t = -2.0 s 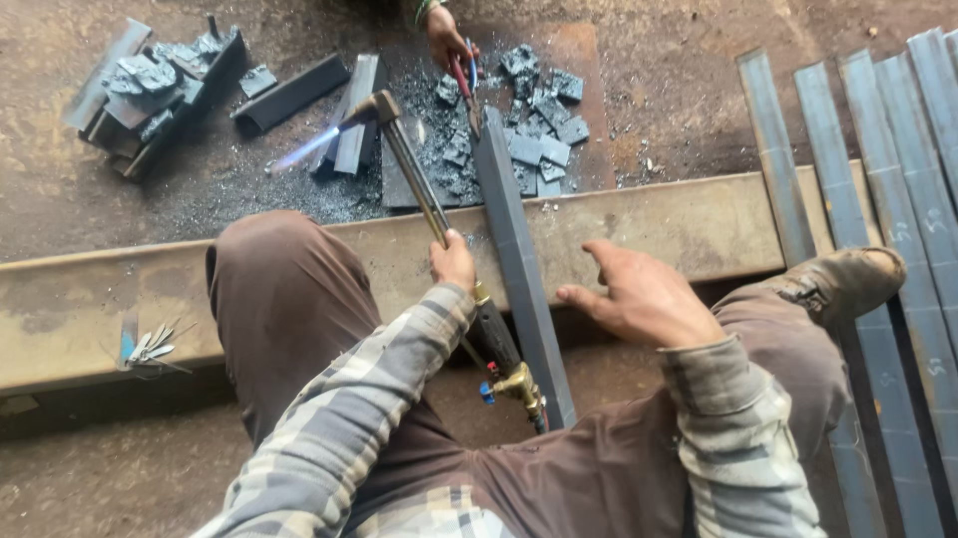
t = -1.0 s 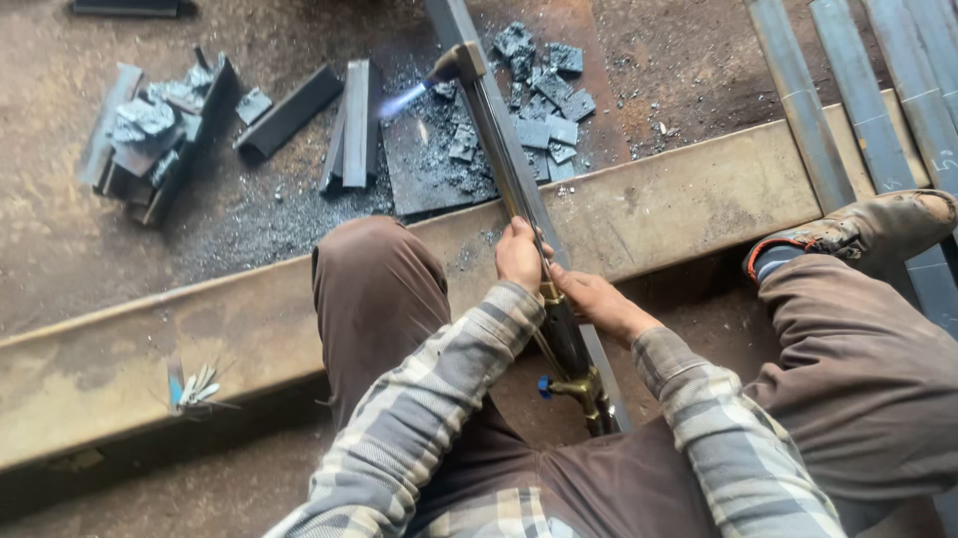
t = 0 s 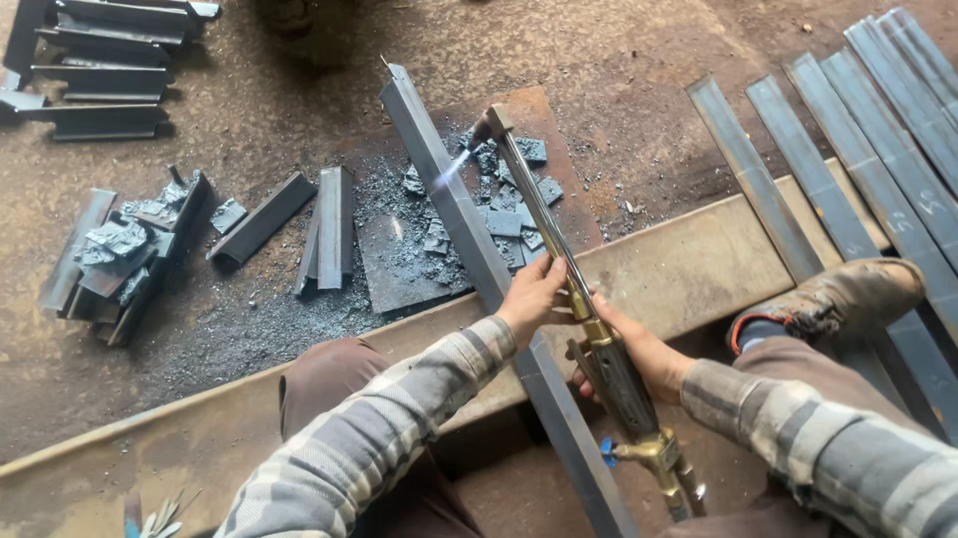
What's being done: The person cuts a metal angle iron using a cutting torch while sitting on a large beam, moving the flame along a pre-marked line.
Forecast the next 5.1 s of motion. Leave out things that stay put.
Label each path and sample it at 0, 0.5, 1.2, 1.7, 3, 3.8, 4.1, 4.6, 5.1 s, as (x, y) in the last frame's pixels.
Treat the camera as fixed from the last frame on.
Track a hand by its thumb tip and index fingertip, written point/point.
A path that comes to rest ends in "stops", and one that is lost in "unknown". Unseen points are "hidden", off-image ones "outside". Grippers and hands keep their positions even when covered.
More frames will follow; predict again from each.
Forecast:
left hand: (563, 259)/(575, 272) (560, 277)/(566, 284) (570, 287)/(568, 286) (577, 286)/(566, 285) (588, 276)/(569, 271) stops

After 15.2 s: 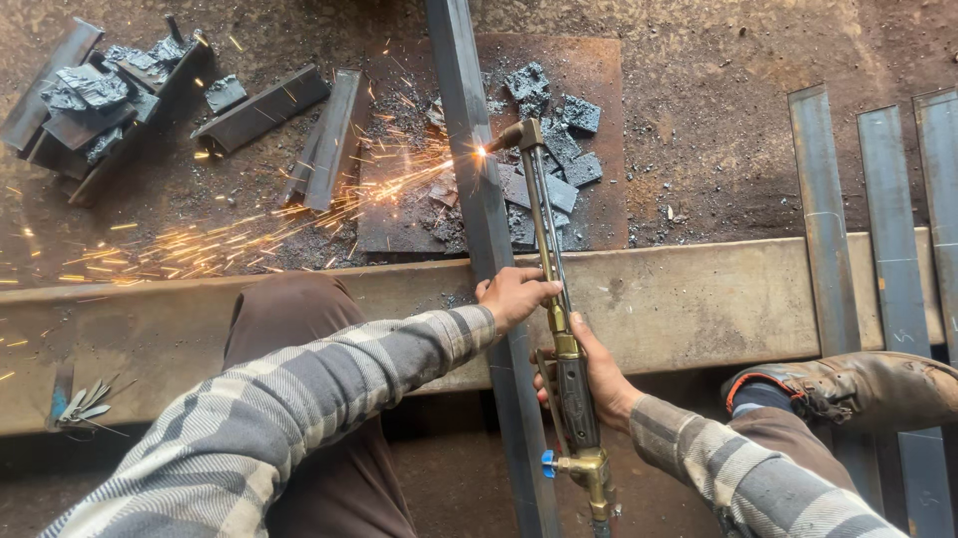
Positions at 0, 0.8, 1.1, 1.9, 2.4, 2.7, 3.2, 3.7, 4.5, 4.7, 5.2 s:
left hand: (559, 285)/(558, 292) (557, 283)/(557, 290) (555, 283)/(556, 288) (553, 281)/(555, 286) (552, 280)/(555, 284) (552, 279)/(555, 281) (552, 278)/(554, 283) (550, 276)/(553, 280) stops

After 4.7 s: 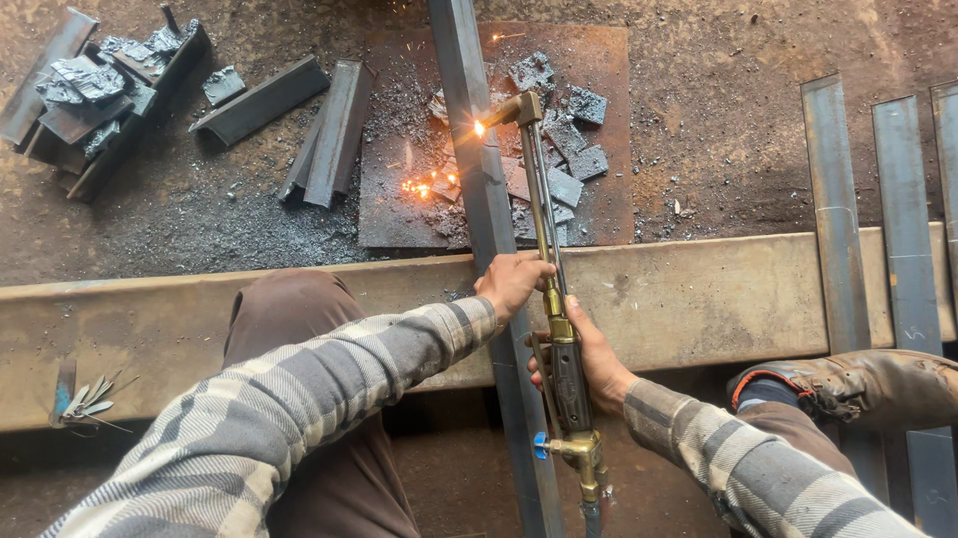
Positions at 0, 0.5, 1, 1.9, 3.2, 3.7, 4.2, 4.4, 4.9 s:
brass gas cutting torch: (554, 300) (553, 298) (552, 296) (553, 294) (544, 287) (597, 269) (610, 259) stops
left hand: (548, 266)/(551, 273) (548, 263)/(551, 272) (547, 262)/(550, 271) (547, 260)/(551, 271) (530, 226)/(559, 252) (603, 215)/(608, 232) (619, 224)/(615, 225) (623, 221)/(616, 220) (624, 219)/(608, 211)
right hand: (577, 297)/(530, 344) (576, 296)/(531, 343) (575, 293)/(529, 341) (577, 290)/(530, 337) (559, 298)/(516, 322) (612, 280)/(556, 311) (629, 267)/(573, 306) stops

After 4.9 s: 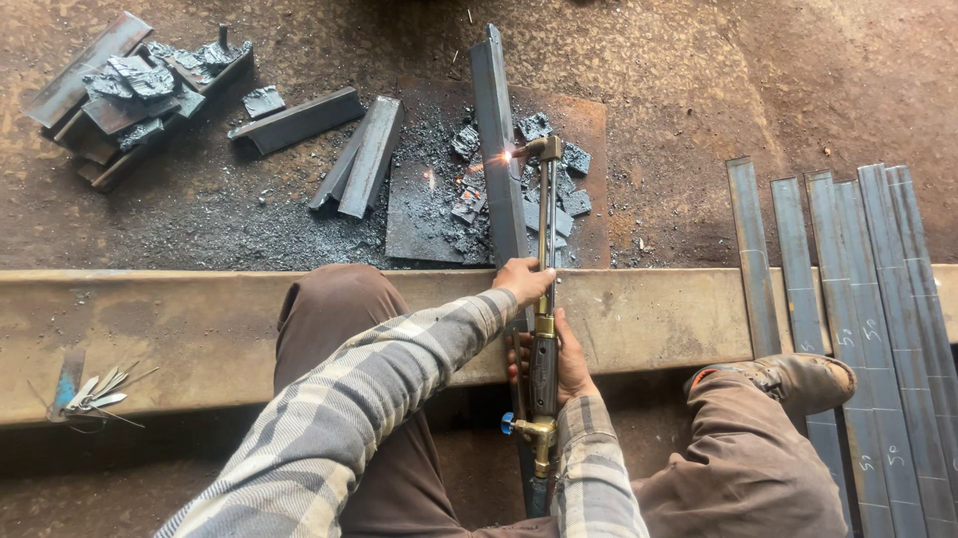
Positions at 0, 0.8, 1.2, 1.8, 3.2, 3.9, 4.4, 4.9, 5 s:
brass gas cutting torch: (545, 303) (544, 302) (494, 296) stops
left hand: (553, 271)/(537, 264) (554, 269)/(541, 267) (499, 262)/(496, 277) (501, 253)/(508, 266) (500, 254)/(508, 271) (496, 256)/(503, 274) stops
right hand: (565, 306)/(513, 340) (566, 306)/(516, 339) (506, 320)/(490, 348) (494, 327)/(512, 336) (495, 319)/(512, 335) stops

